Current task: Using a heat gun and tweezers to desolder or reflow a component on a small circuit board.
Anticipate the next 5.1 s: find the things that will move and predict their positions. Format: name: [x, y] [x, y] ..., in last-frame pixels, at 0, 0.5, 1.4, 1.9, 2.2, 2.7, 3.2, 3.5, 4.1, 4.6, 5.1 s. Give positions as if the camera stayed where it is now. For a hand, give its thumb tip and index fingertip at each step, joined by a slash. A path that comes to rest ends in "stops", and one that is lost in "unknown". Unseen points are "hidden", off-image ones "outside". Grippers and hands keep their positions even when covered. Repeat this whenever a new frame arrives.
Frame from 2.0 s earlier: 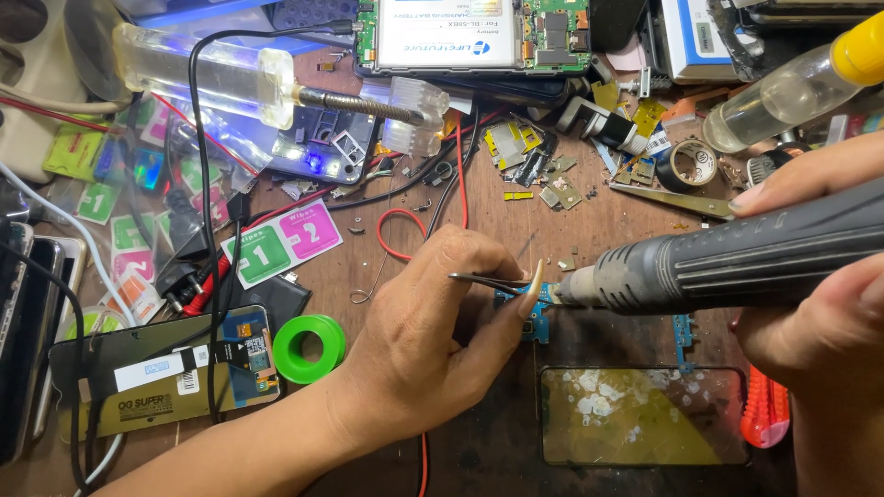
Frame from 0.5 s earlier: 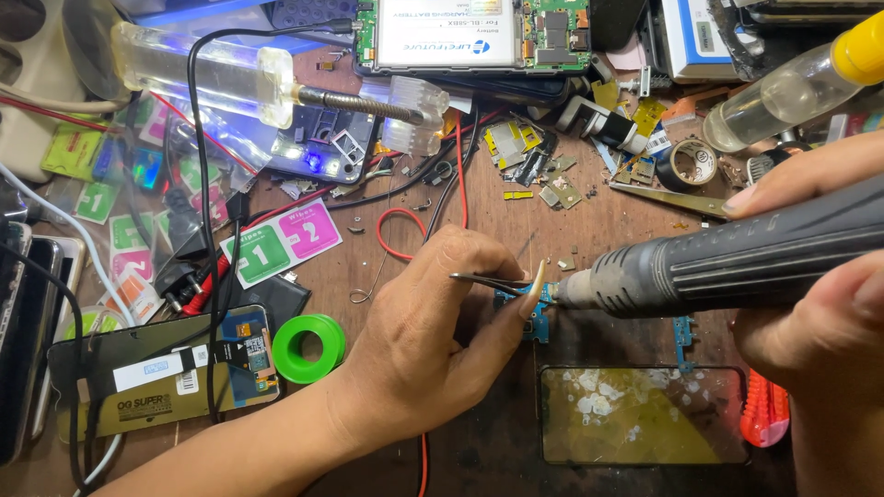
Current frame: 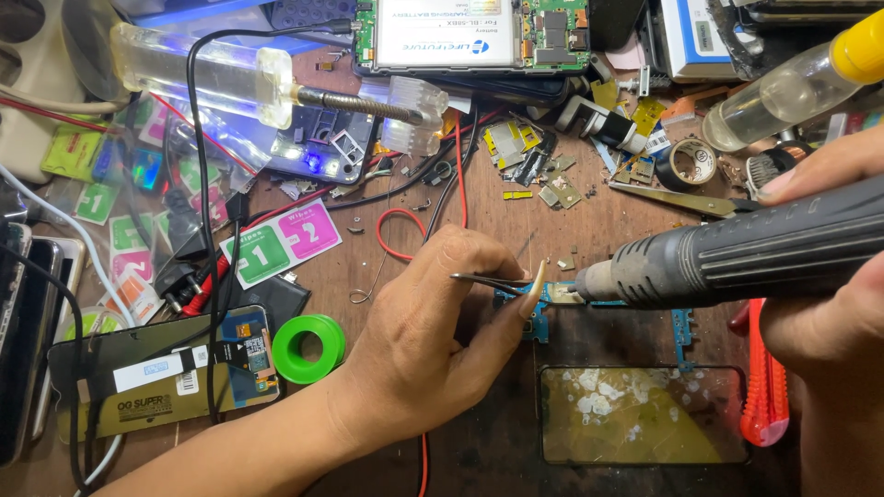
black heat gun: [753, 251] [750, 251] [743, 254] [745, 253] [758, 256] [788, 246] [806, 239] [776, 245] [754, 250] [767, 248] [809, 232]
right hand: outside/[784, 207] outside/[784, 208] outside/[768, 213] outside/[773, 215] outside/[782, 213] outside/[822, 224] [882, 228]/[785, 224] [847, 234]/[747, 224] [861, 254]/[775, 232] [873, 248]/[775, 244] [844, 217]/[773, 216]

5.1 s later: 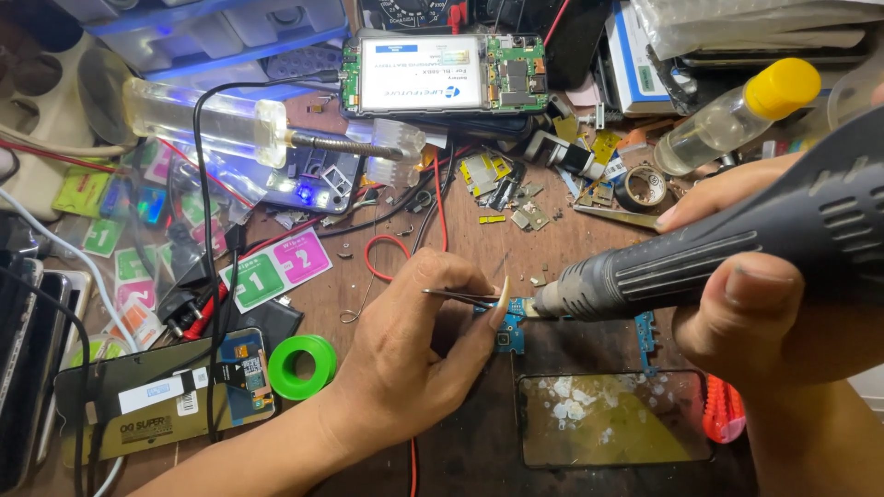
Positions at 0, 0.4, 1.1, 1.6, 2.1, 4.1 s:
black heat gun: [718, 248] [705, 253] [687, 267] [679, 267] [678, 268] [705, 261]
right hand: [736, 237]/[695, 236] [764, 238]/[685, 257] [771, 256]/[696, 253] [767, 273]/[704, 250] [771, 254]/[695, 228] [780, 237]/[750, 207]

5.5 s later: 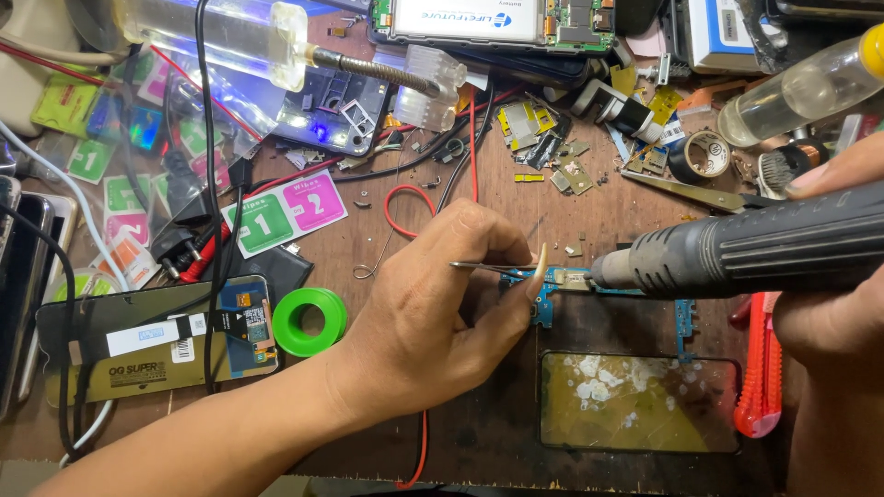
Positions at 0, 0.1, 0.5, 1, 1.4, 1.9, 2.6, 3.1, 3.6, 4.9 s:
black heat gun: [762, 248] [754, 249] [741, 256] [738, 252] [739, 252] [740, 253] [741, 254] [760, 250] stops
right hand: [868, 229]/[817, 199] [869, 219]/[810, 202] [867, 254]/[800, 210] [866, 237]/[793, 206] [861, 237]/[796, 207] [847, 230]/[800, 207] [883, 247]/[791, 209] outside/[792, 226] outside/[789, 235] outside/[791, 203]

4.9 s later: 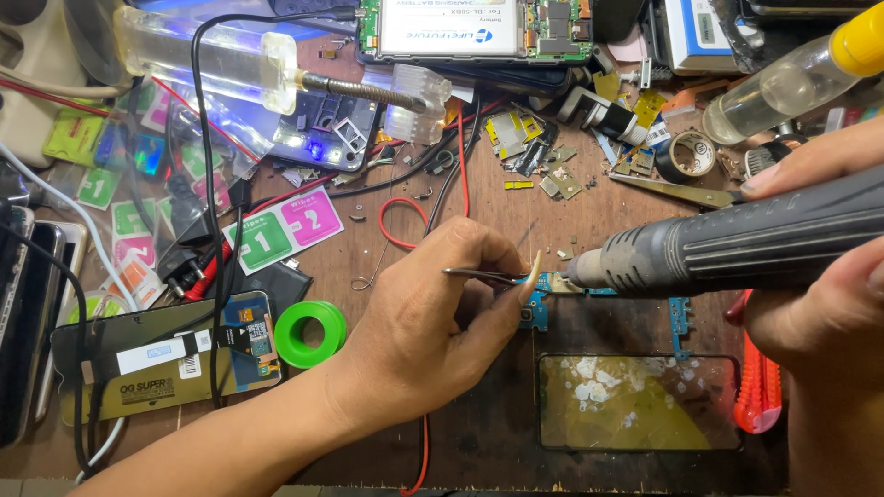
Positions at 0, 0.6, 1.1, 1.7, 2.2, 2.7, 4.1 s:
black heat gun: [742, 244] [754, 237] [750, 239] [734, 247] [734, 247] [766, 237] [766, 242]
right hand: outside/[770, 199] outside/[780, 200] outside/[777, 196] [877, 249]/[761, 199] [870, 247]/[752, 204] outside/[790, 205] outside/[793, 212]

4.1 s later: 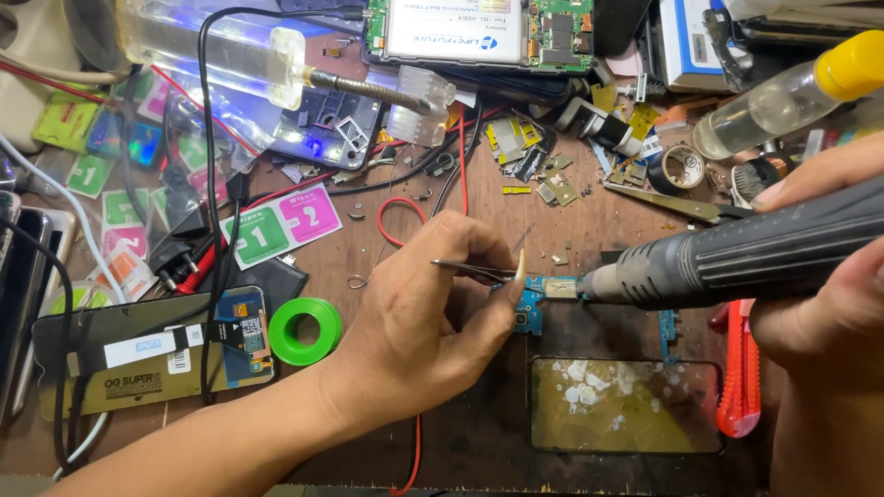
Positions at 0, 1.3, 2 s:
black heat gun: [754, 253] [733, 266] [736, 255]
right hand: outside/[778, 225] [862, 274]/[760, 228] [856, 256]/[772, 220]

